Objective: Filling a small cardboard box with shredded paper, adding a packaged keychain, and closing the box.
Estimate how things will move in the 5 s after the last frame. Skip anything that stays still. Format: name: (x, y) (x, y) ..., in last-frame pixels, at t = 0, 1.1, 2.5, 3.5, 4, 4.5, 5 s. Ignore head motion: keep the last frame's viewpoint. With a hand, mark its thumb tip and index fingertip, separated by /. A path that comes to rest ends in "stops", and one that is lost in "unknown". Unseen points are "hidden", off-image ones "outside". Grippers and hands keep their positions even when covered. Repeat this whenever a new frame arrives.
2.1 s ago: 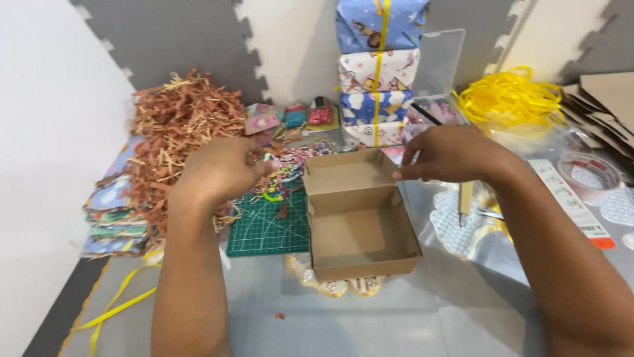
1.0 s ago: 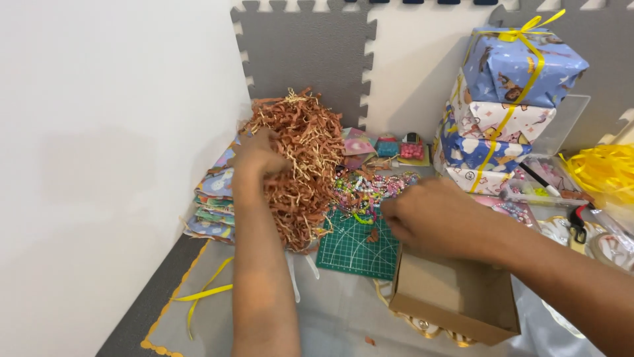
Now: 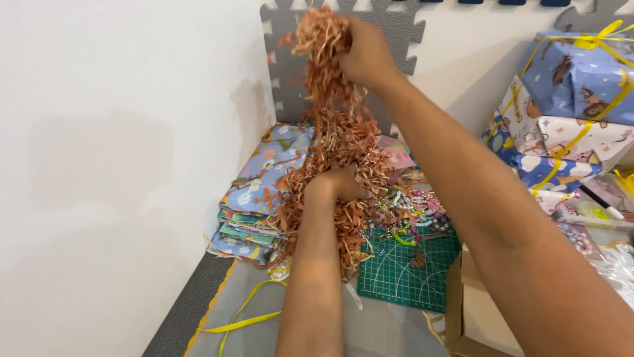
bunch of brown shredded paper: (325, 55) (510, 109) (555, 245) (567, 279) (593, 253) (546, 283) (560, 262)
left hand: (368, 195)/(353, 164) (418, 172)/(418, 167) (554, 257)/(534, 230) (550, 285)/(564, 265) (517, 275)/(521, 247) (576, 307)/(571, 231) (496, 244)/(499, 233)
right hand: (349, 53)/(333, 30) (571, 123)/(565, 124) (627, 287)/(615, 233) (605, 286)/(601, 256) outside (568, 296)/(558, 260) (619, 264)/(633, 248)

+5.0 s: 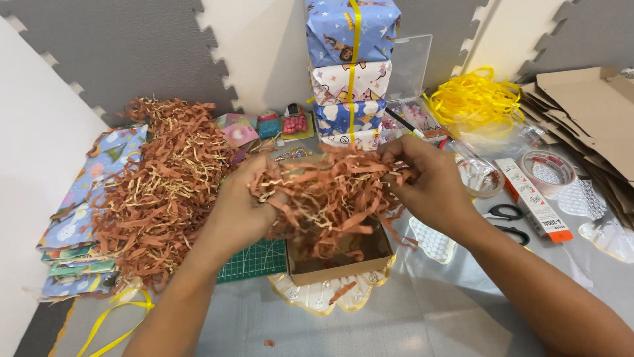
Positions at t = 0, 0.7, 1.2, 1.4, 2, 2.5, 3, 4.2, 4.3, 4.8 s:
small brown cardboard box: (337, 238) (337, 238) (351, 245) (350, 245) (340, 248) (346, 248) (348, 249) (325, 236) stops
bunch of brown shredded paper: (335, 193) (337, 255) (345, 270) (345, 270) (345, 270) (354, 274) (354, 272) (345, 259) stops
left hand: (283, 195)/(285, 184) (314, 267)/(332, 225) (302, 264)/(319, 229) (278, 201)/(290, 177) (309, 221)/(320, 213) (350, 304)/(365, 284) (358, 288)/(349, 290) (264, 217)/(269, 214) (268, 204)/(276, 190) (266, 186)/(269, 187)
right hand: (382, 179)/(386, 164) (379, 269)/(354, 267) (372, 191)/(371, 186) (367, 202)/(363, 191) (351, 224)/(342, 225) (376, 199)/(377, 199) (381, 210)/(376, 216) (368, 258)/(360, 266) stops

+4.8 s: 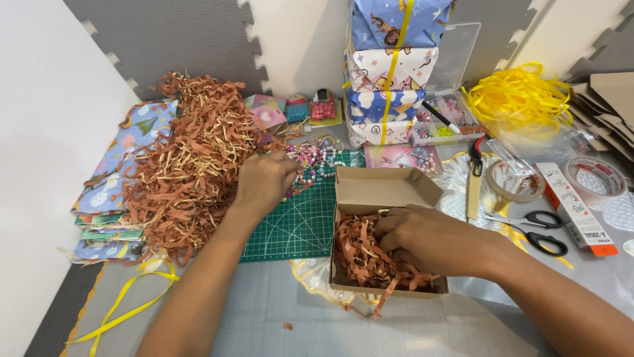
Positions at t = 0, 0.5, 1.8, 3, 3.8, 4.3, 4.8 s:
small brown cardboard box: (387, 230) (387, 230) (387, 230) (387, 230) (387, 230) (387, 230) (370, 229)
bunch of brown shredded paper: (374, 253) (375, 253) (377, 252) (383, 255) (366, 237) (378, 209) (378, 209)
left hand: (295, 171)/(297, 172) (297, 196)/(297, 190) (306, 198)/(297, 187) (351, 256)/(348, 256) (323, 226)/(325, 233) (316, 174)/(308, 178) (320, 190)/(311, 161)
right hand: (396, 257)/(386, 259) (395, 257)/(384, 258) (396, 259)/(385, 259) (400, 266)/(386, 260) (375, 281)/(363, 275) (408, 170)/(430, 175) (419, 177)/(425, 156)

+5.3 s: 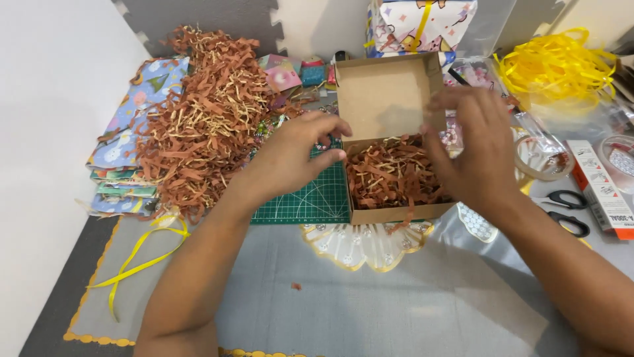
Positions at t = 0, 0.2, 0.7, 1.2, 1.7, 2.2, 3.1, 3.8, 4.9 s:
bunch of brown shredded paper: (394, 175) (394, 175) (394, 175) (410, 174) (389, 177) (405, 130) (398, 141) (399, 147) (405, 158)
left hand: (341, 156)/(344, 140) (332, 151)/(334, 137) (330, 162)/(333, 143) (390, 178)/(392, 163) (366, 165)/(378, 150) (345, 145)/(349, 133) (343, 129)/(347, 110) (367, 143)/(371, 122) (369, 173)/(358, 165)
right hand: (424, 130)/(429, 118) (329, 267)/(319, 257) (310, 275)/(312, 280) (440, 161)/(429, 162) (405, 182)/(398, 165) (451, 132)/(443, 107) (442, 145)/(435, 129) (455, 125)/(456, 110) (452, 106)/(466, 97)

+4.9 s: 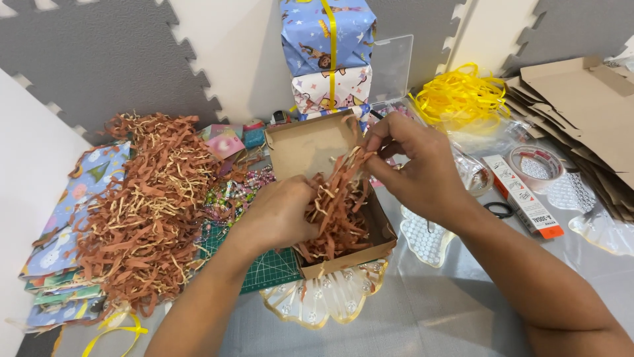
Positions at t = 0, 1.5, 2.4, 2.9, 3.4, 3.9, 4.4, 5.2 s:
small brown cardboard box: (329, 196) (329, 196) (329, 196) (329, 196) (329, 196) (329, 196) (329, 196) (330, 215)
bunch of brown shredded paper: (337, 210) (318, 202) (317, 226) (312, 221) (309, 231) (305, 231) (329, 212) (331, 227)
left hand: (314, 226)/(302, 220) (279, 184)/(288, 169) (289, 266)/(272, 247) (272, 229)/(271, 231) (315, 229)/(303, 231) (305, 224)/(314, 223) (353, 240)/(341, 245) (316, 245)/(312, 235)
right hand: (365, 158)/(372, 150) (375, 201)/(368, 179) (374, 222)/(361, 217) (371, 219)/(354, 210) (329, 245)/(328, 232) (330, 224)/(326, 218) (380, 189)/(369, 186) (351, 201)/(349, 201)

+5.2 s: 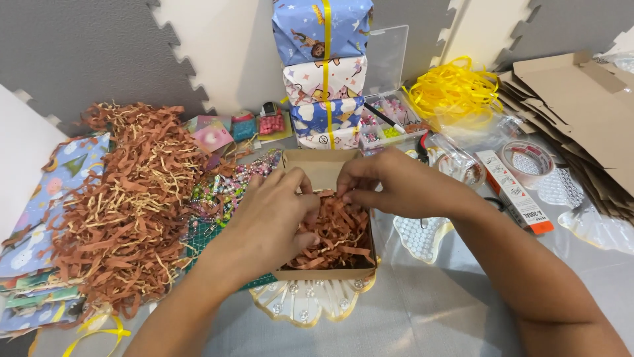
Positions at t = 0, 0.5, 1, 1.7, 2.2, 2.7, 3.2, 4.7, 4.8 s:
small brown cardboard box: (325, 213) (320, 212) (321, 215) (334, 206) (341, 209) (327, 169) (320, 172) stops
bunch of brown shredded paper: (332, 233) (316, 220) (329, 238) (329, 236) (329, 236) (329, 236) (327, 199) stops
left hand: (310, 244)/(306, 234) (362, 274)/(360, 274) (329, 248)/(332, 249) (291, 179)/(282, 188) (284, 197)/(273, 159) (277, 174)/(261, 131) (311, 217)/(307, 195) (307, 197)/(306, 196) (323, 203)/(324, 197)
right hand: (347, 198)/(344, 198) (361, 202)/(349, 201) (355, 219)/(354, 226) (366, 165)/(364, 165) (377, 173)/(370, 144) (369, 144)/(374, 117) (349, 210)/(340, 194) (379, 205)/(387, 196) (384, 206)/(386, 202)

